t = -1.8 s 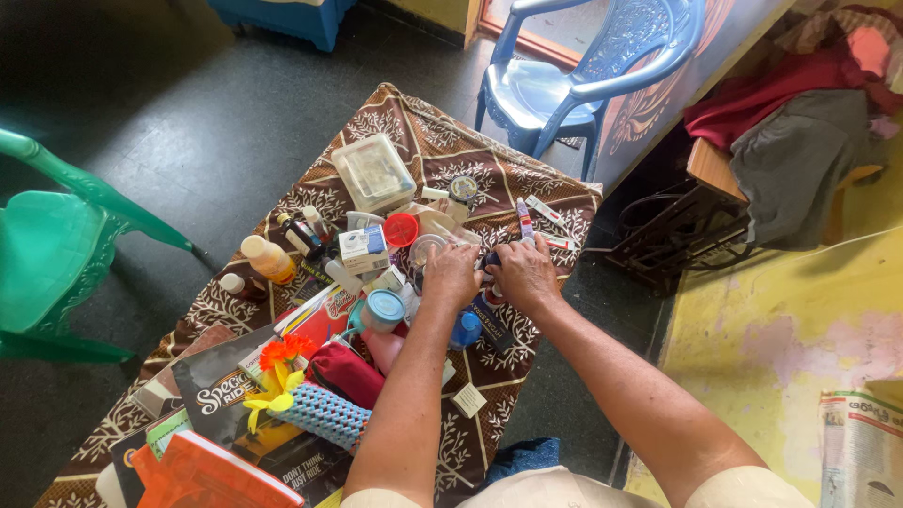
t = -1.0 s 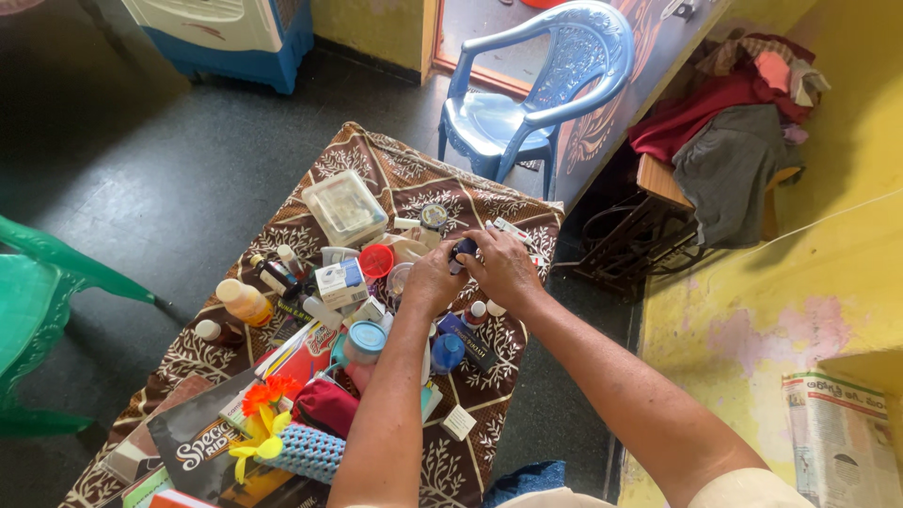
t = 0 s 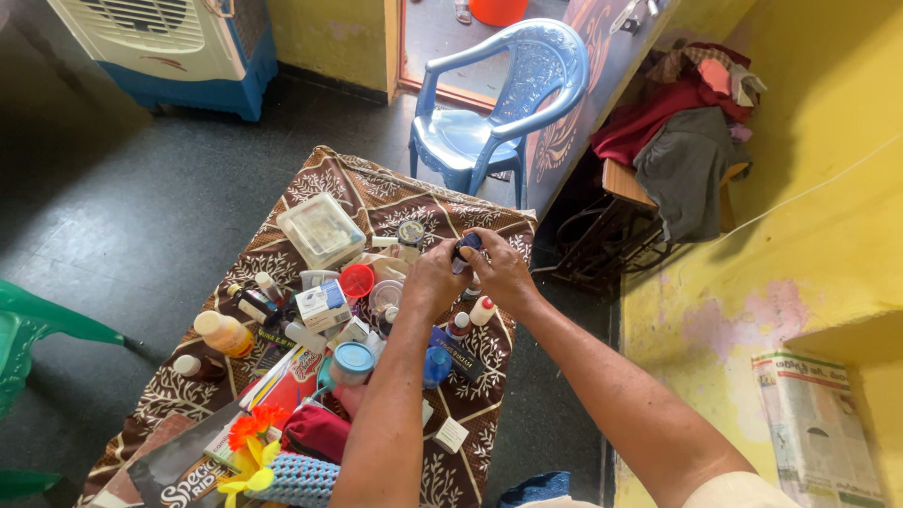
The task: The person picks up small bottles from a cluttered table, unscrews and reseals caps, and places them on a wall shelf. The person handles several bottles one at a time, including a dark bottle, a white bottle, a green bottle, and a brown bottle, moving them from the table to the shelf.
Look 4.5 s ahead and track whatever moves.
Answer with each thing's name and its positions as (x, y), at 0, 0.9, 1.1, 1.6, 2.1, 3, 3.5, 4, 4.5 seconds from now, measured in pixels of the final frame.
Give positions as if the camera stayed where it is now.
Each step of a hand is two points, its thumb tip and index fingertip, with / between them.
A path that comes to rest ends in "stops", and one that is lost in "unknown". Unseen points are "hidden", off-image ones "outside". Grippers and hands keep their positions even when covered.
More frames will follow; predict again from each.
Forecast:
small dark bottle with blue cap and white label: (464, 253) (532, 253) (555, 258) (587, 273) (637, 271) (706, 277) (746, 294) (779, 306) (767, 319)
left hand: (470, 266)/(458, 248) (546, 268)/(527, 254) (567, 274)/(549, 254) (604, 288)/(585, 270) (653, 284)/(635, 261) (702, 297)/(685, 259) (745, 321)/(725, 278) (778, 338)/(758, 290) (765, 349)/(743, 304)
right hand: (464, 251)/(470, 234) (550, 262)/(542, 237) (577, 270)/(567, 240) (596, 305)/(601, 262) (638, 295)/(655, 257) (703, 298)/(726, 270) (734, 313)/(760, 287) (761, 323)/(794, 300) (750, 333)/(779, 312)

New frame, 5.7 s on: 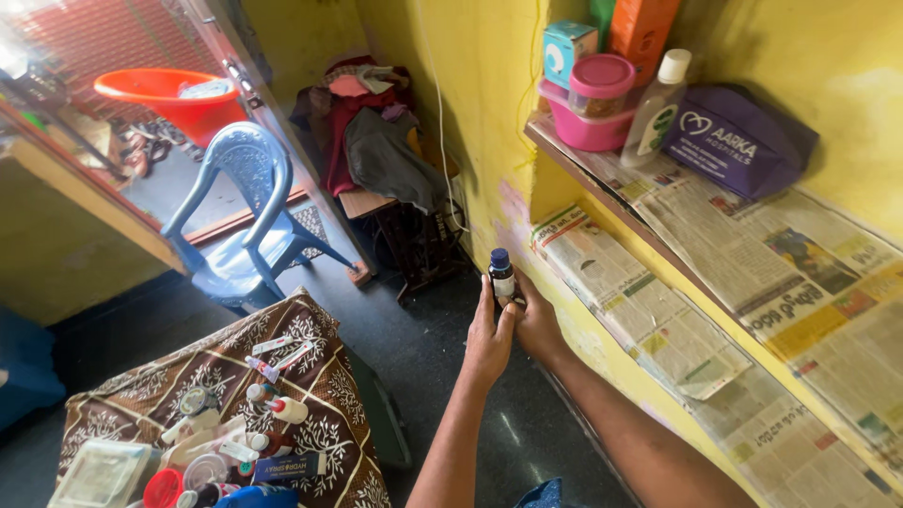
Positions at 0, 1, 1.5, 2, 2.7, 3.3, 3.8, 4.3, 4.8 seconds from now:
small dark bottle with blue cap and white label: (502, 277) (557, 267) (599, 221) (671, 196) (716, 180) (711, 179) (711, 179) (709, 175) (706, 172)
left hand: (511, 308)/(482, 277) (563, 305)/(533, 261) (605, 263)/(569, 220) (677, 236)/(638, 189) (718, 214)/(685, 172) (710, 213)/(681, 174) (709, 212)/(678, 175) (704, 215)/(678, 175) (700, 213)/(678, 178)
right hand: (502, 298)/(510, 265) (553, 290)/(567, 252) (597, 252)/(612, 209) (666, 225)/(682, 181) (711, 205)/(724, 171) (711, 202)/(722, 170) stops

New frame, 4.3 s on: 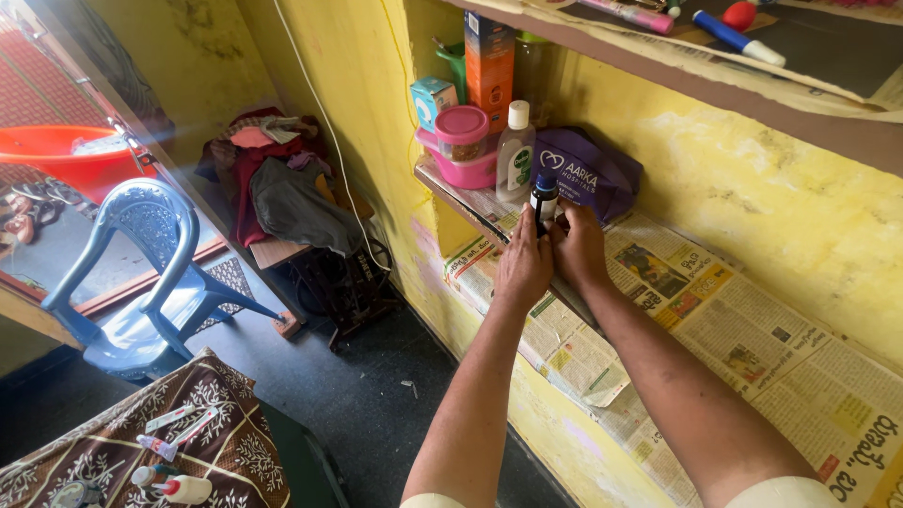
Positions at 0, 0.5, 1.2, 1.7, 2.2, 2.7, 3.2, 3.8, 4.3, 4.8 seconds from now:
small dark bottle with blue cap and white label: (545, 202) (544, 199) (539, 189) (539, 186) (538, 181) (538, 180) (535, 178) stops
left hand: (544, 236)/(521, 204) (544, 234)/(524, 206) (543, 226)/(525, 203) (540, 230)/(525, 202) (538, 222)/(524, 199) (538, 225)/(523, 197) (537, 223)/(523, 196) (534, 221)/(520, 194) (528, 219)/(518, 193) (513, 211)/(503, 181)
right hand: (549, 223)/(555, 203) (554, 223)/(554, 200) (554, 219)/(555, 198) (554, 219)/(552, 199) (552, 218)/(549, 198) (555, 221)/(546, 199) (550, 221)/(543, 197) (552, 219)/(543, 194) (550, 222)/(543, 194) (538, 217)/(538, 181)

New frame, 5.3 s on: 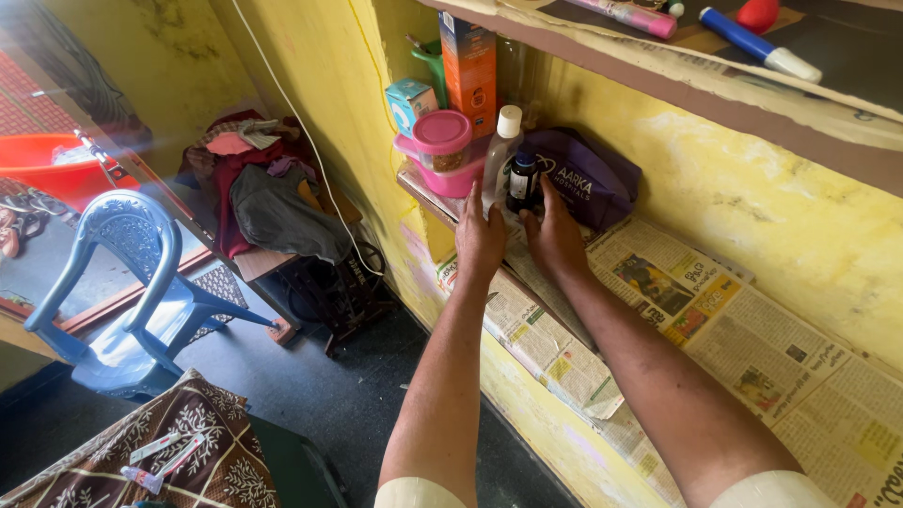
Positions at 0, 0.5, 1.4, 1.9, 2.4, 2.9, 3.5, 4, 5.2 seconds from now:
small dark bottle with blue cap and white label: (522, 179) (521, 184) (530, 184) (532, 186) (526, 199) (526, 199) hidden hidden hidden
left hand: (496, 204)/(472, 176) (497, 195)/(479, 180) (499, 194)/(485, 190) (494, 214)/(466, 192) (450, 280)/(420, 256) (381, 355)/(349, 337) (286, 451)/(249, 440) (260, 498)/(222, 490) outside
right hand: (523, 214)/(547, 175) (514, 209)/(540, 175) (513, 209)/(552, 167) (507, 207)/(558, 167) (512, 239)/(560, 205) (449, 323)/(468, 280) (363, 407)/(372, 357) (343, 439)/(348, 389) outside/(215, 491)

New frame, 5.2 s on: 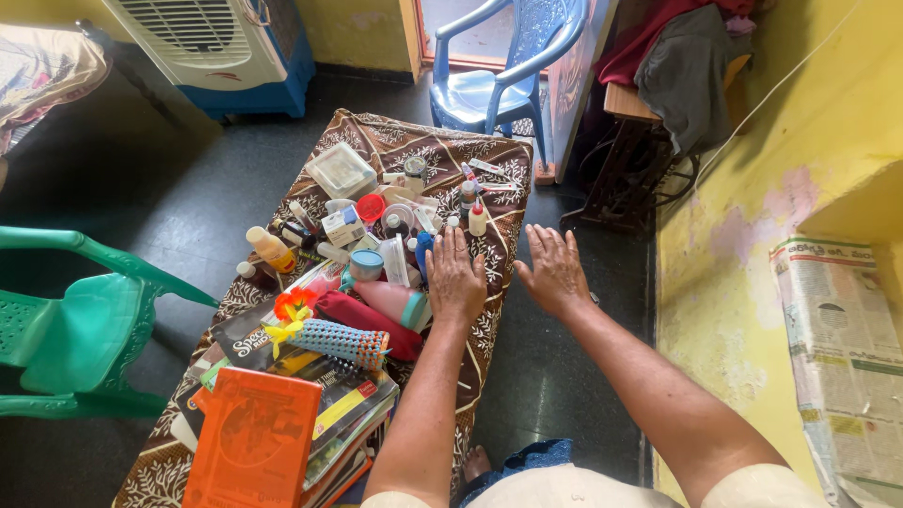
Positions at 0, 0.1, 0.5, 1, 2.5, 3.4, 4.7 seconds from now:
small white bottle with red nozzle cap: (477, 219) (477, 219) (477, 219) (477, 219) hidden (485, 219) (551, 196)
left hand: (479, 257)/(454, 229) (478, 252)/(455, 224) (483, 237)/(462, 209) (482, 231)/(464, 204) (476, 234)/(469, 206) (482, 233)/(471, 203) (553, 212)/(538, 186)
right hand: (516, 264)/(532, 225) (507, 262)/(521, 224) (497, 254)/(507, 216) (485, 247)/(491, 215) (477, 249)/(477, 208) (486, 237)/(487, 206) (558, 208)/(558, 172)

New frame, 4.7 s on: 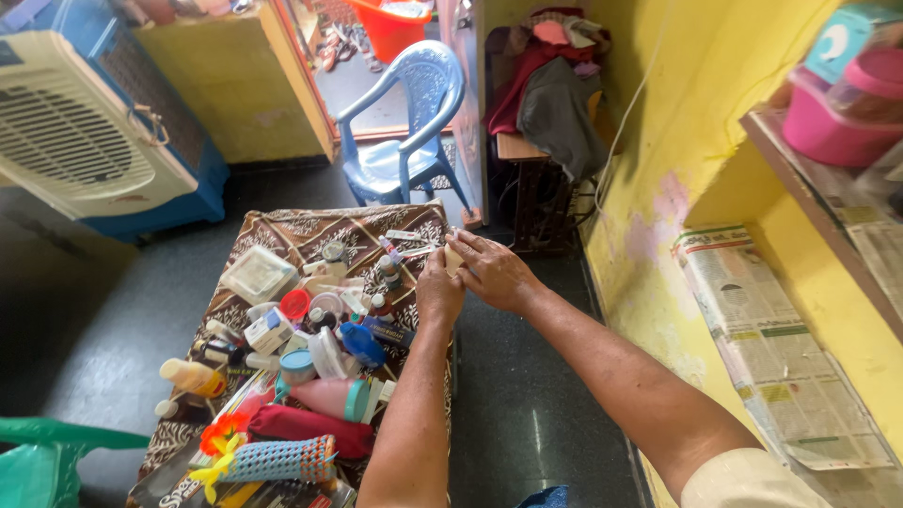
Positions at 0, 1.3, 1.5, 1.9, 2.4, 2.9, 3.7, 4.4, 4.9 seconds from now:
small white bottle with red nozzle cap: (453, 257) (616, 218) (637, 212) (700, 203) (838, 218) outside outside outside outside
left hand: (461, 269)/(442, 248) (625, 232)/(599, 215) (648, 228)/(623, 209) (710, 227)/(691, 193) (828, 242)/(805, 192) outside outside outside outside
right hand: (460, 268)/(452, 234) (639, 235)/(640, 194) (652, 233)/(659, 193) (699, 233)/(722, 192) (840, 248)/(882, 202) outside outside outside outside

